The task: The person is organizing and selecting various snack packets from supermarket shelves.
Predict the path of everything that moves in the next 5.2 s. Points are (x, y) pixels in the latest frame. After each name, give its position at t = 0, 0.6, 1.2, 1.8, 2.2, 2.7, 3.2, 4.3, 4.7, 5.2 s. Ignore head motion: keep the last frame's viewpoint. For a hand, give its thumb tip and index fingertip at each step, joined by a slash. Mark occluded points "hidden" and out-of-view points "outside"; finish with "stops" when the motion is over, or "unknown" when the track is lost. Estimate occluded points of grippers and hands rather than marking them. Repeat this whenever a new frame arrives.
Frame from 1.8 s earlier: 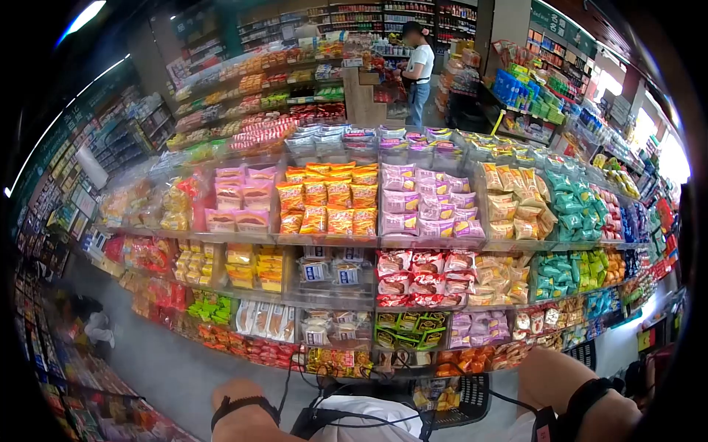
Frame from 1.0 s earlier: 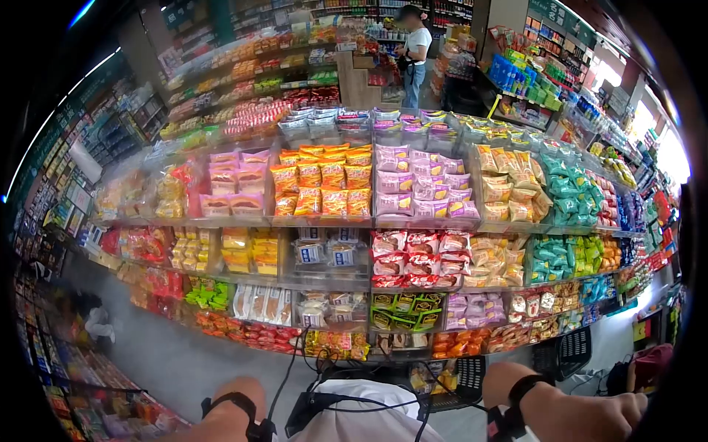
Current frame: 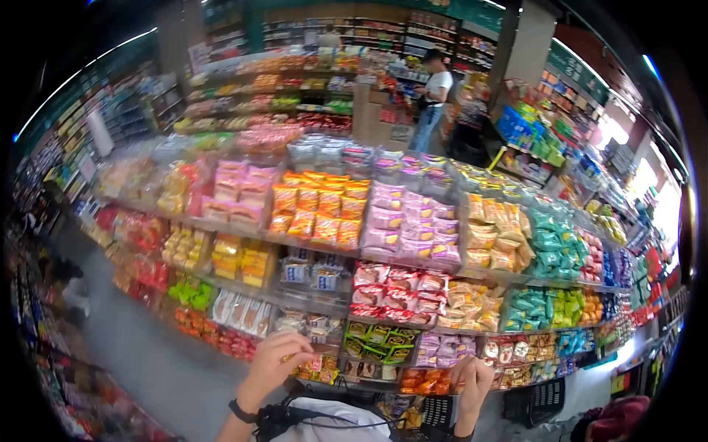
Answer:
orange snack packet: (302, 224) (302, 224) (298, 222) (285, 224) (259, 339) (242, 337) (212, 331) (242, 331) (252, 337) (248, 345)
left hand: (306, 355)/(306, 353) (272, 346)/(275, 335) (290, 239)/(291, 222) (272, 242)/(276, 221) (231, 355)/(253, 334) (215, 352)/(222, 302) (191, 342)/(191, 307) (224, 346)/(216, 335) (229, 351)/(227, 343) (223, 354)/(221, 346)
right hand: (472, 361)/(460, 378) (389, 361)/(389, 374) (341, 382)/(336, 395) (319, 391)/(318, 399) (235, 353)/(263, 308) (217, 348)/(238, 309) (193, 346)/(199, 303) (233, 344)/(244, 341) (241, 356)/(252, 356) (233, 365)/(248, 365)

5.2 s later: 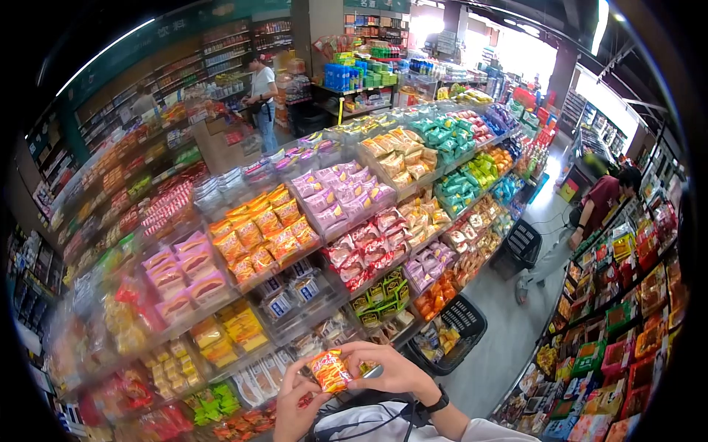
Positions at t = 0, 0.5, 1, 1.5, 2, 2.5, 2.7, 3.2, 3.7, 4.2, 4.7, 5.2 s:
orange snack packet: (330, 371) (347, 376) (392, 379) (472, 382) (498, 382) (505, 376) (504, 371) (479, 371) (390, 359) (331, 325) (319, 302) (329, 276)
left hand: (326, 396)/(319, 391) (338, 401)/(330, 396) (393, 407)/(383, 387) (482, 404)/(474, 377) (513, 404)/(505, 380) (514, 397)/(510, 372) (511, 392)/(508, 367) (485, 399)/(481, 368) (377, 390)/(361, 358) (319, 353)/(295, 317) (321, 323)/(291, 290) (341, 282)/(323, 253)
right hand: (351, 387)/(358, 375) (365, 396)/(372, 386) (420, 397)/(417, 368) (503, 393)/(502, 368) (522, 392)/(521, 370) (526, 386)/(526, 364) (524, 382)/(523, 359) (493, 388)/(505, 357) (400, 379)/(405, 346) (338, 347)/(332, 310) (336, 307)/(330, 281) (359, 279)/(347, 250)

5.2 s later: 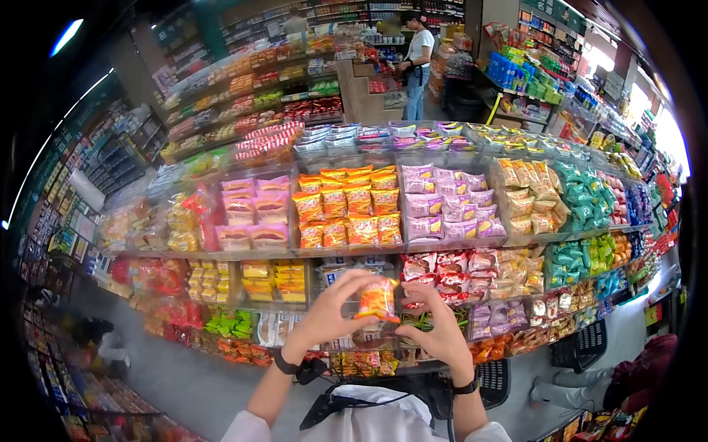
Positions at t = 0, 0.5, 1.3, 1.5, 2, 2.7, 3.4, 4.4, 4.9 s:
orange snack packet: (378, 299) (333, 225) (337, 231) stops
flat yellow cake packet: (291, 290) (291, 290) (291, 290) (291, 290) (291, 290) (291, 290) (293, 287) (353, 416) outside
left hand: (378, 321)/(380, 281) (336, 237)/(332, 213) (284, 325)/(282, 322) (283, 346)/(280, 343) (284, 359)/(280, 356) (273, 321)/(269, 322) (292, 297)/(290, 287) (350, 412)/(354, 405) outside
right hand: (398, 329)/(407, 292) (452, 350)/(451, 338) (406, 367)/(407, 361) (396, 371)/(398, 366) (425, 380)/(430, 378) (417, 421)/(412, 423) (414, 436)/(408, 436) (365, 424)/(373, 415) outside

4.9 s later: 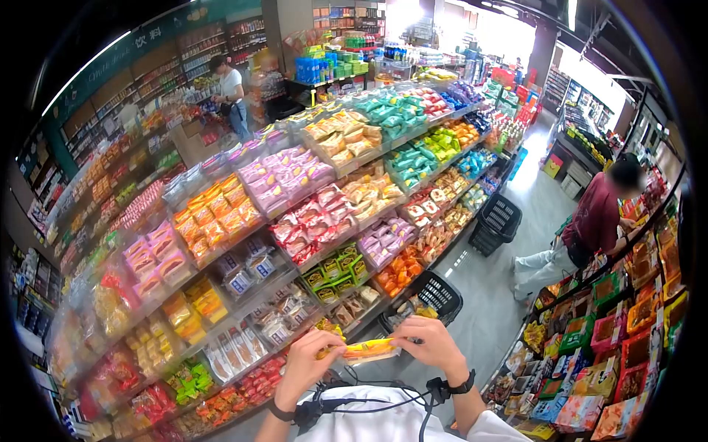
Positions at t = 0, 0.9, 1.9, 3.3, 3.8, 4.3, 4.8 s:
flat yellow cake packet: (364, 351) (443, 371) (373, 385) (248, 347) (239, 331) (213, 321) (191, 314)
left hand: (343, 349)/(339, 344) (428, 371)/(423, 369) (361, 389)/(356, 385) (232, 352)/(229, 347) (218, 337)/(216, 335) (180, 340)/(177, 335) (154, 369)/(152, 372)
right hand: (395, 342)/(395, 338) (462, 360)/(461, 357) (379, 384)/(376, 376) (254, 331)/(249, 328) (243, 316)/(240, 312) (215, 317)/(213, 307) (195, 314)/(190, 306)

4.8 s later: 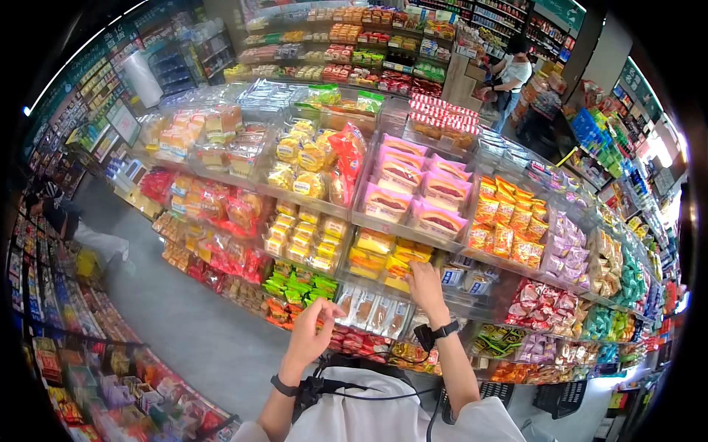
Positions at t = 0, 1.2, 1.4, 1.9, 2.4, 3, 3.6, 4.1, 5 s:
clear bread packet with maroon label: hidden (455, 333) (455, 333) (450, 337) (447, 332) (462, 347) (480, 355) stops
left hand: (331, 314)/(327, 318) (381, 326)/(376, 328) (387, 332)/(381, 333) (372, 341)/(369, 343) (358, 341)/(355, 344) (402, 332)/(399, 334) (457, 345)/(462, 310) (450, 347)/(459, 315) (447, 345)/(462, 320)
right hand: (408, 278)/(410, 265) (486, 353)/(481, 355) (472, 365)/(470, 363) (437, 335)/(434, 329) (431, 330)/(431, 326) (471, 347)/(470, 339) (487, 350)/(485, 338) stops

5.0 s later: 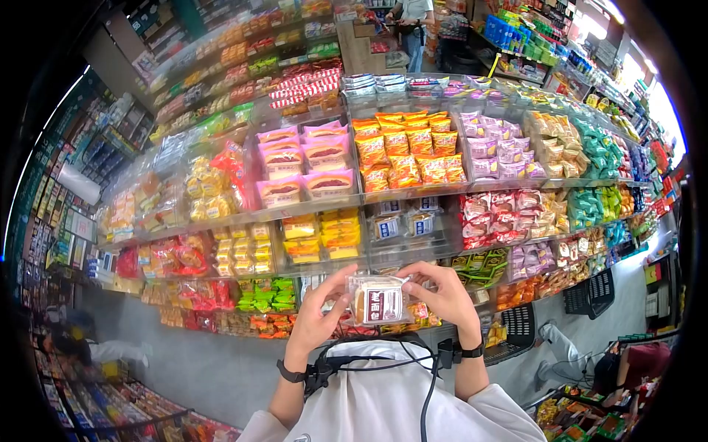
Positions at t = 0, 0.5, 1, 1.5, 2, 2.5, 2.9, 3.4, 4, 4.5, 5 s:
clear bread packet with maroon label: (379, 301) (371, 306) (373, 311) (369, 317) (365, 319) (368, 317) (369, 318) (368, 316) (377, 314) (380, 316) (370, 319)
left hand: (350, 298)/(354, 267) (343, 301)/(343, 268) (344, 306)/(343, 273) (339, 313)/(337, 278) (336, 316)/(333, 281) (337, 314)/(336, 281) (337, 314)/(336, 281) (339, 318)/(334, 285) (348, 309)/(345, 276) (348, 312)/(346, 282) (339, 319)/(337, 291)
right hand: (405, 289)/(401, 276) (397, 290)/(394, 279) (400, 297)/(396, 285) (394, 299)/(390, 288) (393, 300)/(387, 290) (401, 298)/(391, 286) (399, 296)/(392, 277) (396, 291)/(393, 271) (407, 291)/(401, 278) (409, 289)/(403, 278) (399, 290)/(394, 281)

